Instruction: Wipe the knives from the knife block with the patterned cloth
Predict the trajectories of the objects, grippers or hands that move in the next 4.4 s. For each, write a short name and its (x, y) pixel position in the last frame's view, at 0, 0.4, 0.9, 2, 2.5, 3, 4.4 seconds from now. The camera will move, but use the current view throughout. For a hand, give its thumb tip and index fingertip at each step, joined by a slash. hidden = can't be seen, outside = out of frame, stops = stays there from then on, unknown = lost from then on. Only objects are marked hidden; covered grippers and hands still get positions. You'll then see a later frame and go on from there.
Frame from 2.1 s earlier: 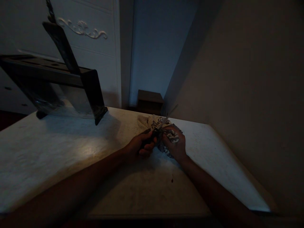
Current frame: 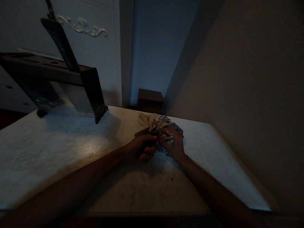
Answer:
black-handled honing steel: (159, 128) (160, 126) (156, 125) (158, 125) (164, 124) (168, 127) (153, 121)
left hand: (158, 137)/(157, 144) (158, 139)/(155, 142) (152, 138)/(154, 140) (158, 131)/(156, 139) (157, 131)/(156, 139) (160, 135)/(156, 143) (138, 122)/(137, 121)
right hand: (159, 136)/(159, 133) (161, 135)/(161, 132) (159, 135)/(160, 131) (162, 134)/(163, 128) (172, 122)/(168, 123) (163, 132)/(163, 126) unknown

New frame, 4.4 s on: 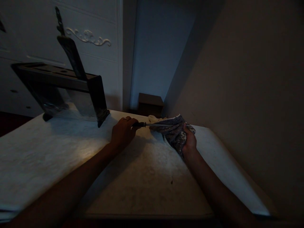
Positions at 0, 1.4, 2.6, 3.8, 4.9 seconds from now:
black-handled honing steel: (153, 125) (173, 116) (180, 122) (180, 121) (178, 120)
left hand: (139, 125)/(138, 124) (158, 136)/(154, 136) (156, 137)/(155, 132) (155, 143)/(152, 125) (155, 139)/(159, 135)

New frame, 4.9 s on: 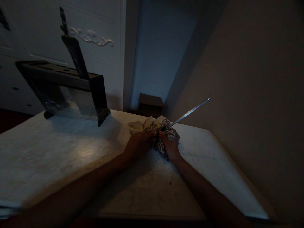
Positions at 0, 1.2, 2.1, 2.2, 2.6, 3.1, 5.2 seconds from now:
patterned cloth: (161, 132) (162, 136) (161, 135) (161, 135) (161, 135) (160, 136) (159, 140)
left hand: (155, 139)/(158, 136) (152, 139)/(151, 130) (153, 135)/(154, 136) (152, 137)/(155, 135) (153, 140)/(151, 134) (154, 140)/(151, 138) (156, 146)/(154, 137)

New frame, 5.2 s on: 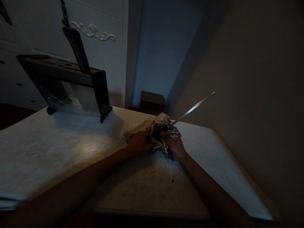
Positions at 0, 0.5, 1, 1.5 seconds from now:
left hand: (158, 144)/(156, 135) (158, 137)/(154, 140) (159, 142)/(157, 138) (157, 142)/(155, 136)
right hand: (161, 132)/(162, 132) (161, 141)/(161, 134) (159, 138)/(162, 132) (160, 135)/(164, 131)

